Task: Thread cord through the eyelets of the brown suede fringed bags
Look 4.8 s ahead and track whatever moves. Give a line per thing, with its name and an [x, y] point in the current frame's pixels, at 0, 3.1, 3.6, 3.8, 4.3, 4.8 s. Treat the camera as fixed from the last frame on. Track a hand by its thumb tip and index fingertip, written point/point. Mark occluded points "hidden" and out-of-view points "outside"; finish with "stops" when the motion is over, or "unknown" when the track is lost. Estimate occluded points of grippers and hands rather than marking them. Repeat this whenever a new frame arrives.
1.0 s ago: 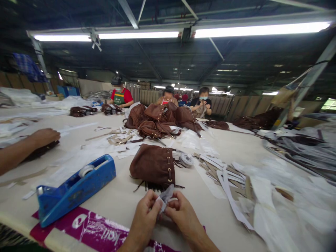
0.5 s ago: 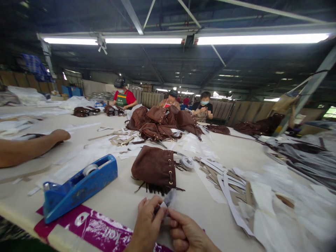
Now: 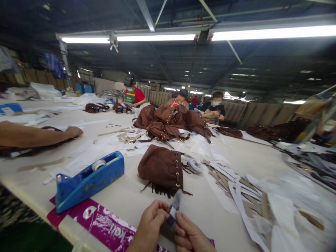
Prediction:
brown suede fringed bag: [161, 169] [154, 153] [169, 135] [167, 155] [167, 161] [167, 160]
coiled strap in white wrap: [174, 209] hidden hidden [130, 149] [117, 191] [117, 191]
coiled strap in white wrap: [194, 166] [194, 166] [173, 170] [209, 173] [212, 174] [212, 174]
left hand: [166, 213]/[169, 212] [177, 162]/[174, 152] [159, 129]/[159, 126] [160, 161]/[161, 156] [161, 179]/[160, 177] [154, 178]/[157, 173]

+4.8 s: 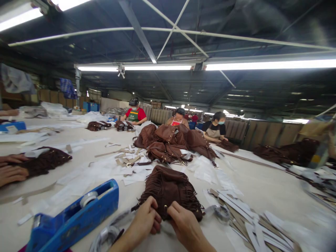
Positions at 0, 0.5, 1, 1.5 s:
brown suede fringed bag: [170, 191] [172, 192] [176, 198] [174, 202]
left hand: [154, 216]/[158, 210] [161, 217]/[169, 208] [162, 218]/[170, 204] [168, 225]/[170, 236]
right hand: [173, 217]/[169, 220] [169, 217]/[166, 223] [178, 232]/[174, 243] [173, 244]/[171, 250]

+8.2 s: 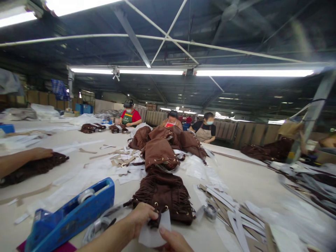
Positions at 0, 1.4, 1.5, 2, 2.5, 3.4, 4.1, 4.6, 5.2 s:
white tissue paper piece: [155, 232] [150, 232] [149, 234] [149, 232] [149, 226] [152, 232] [153, 232] [151, 225] [150, 225]
left hand: [158, 220]/[159, 217] [153, 218]/[154, 216] [152, 219]/[153, 215] [150, 221]/[150, 215] [152, 220]/[152, 215] [152, 222]/[153, 214] [152, 223]/[153, 214] [154, 222]/[153, 213] [155, 222]/[156, 216]

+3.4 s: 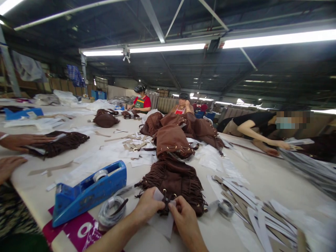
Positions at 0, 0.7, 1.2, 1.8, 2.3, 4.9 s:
left hand: [162, 207]/[164, 199] [163, 208]/[164, 199] [165, 207]/[163, 199] [166, 208]/[166, 202] [164, 207]/[162, 205] unknown

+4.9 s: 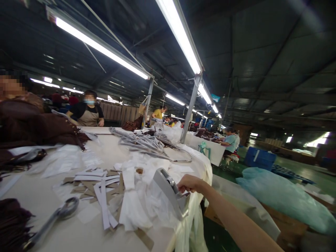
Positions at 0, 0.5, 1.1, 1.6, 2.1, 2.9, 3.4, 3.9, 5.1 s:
brown suede fringed bag: [12, 224] [12, 224] [12, 224] [12, 224] [12, 224] [12, 224] [12, 224] outside outside
right hand: [175, 185]/[178, 189] [193, 203]/[195, 208] unknown

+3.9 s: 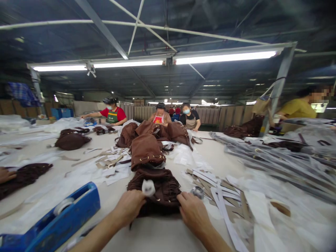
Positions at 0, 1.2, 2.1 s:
left hand: [143, 200]/[146, 201] [136, 212]/[145, 196] [131, 217]/[140, 207]
right hand: [183, 206]/[177, 203] [187, 206]/[178, 191] [181, 201]/[177, 207]

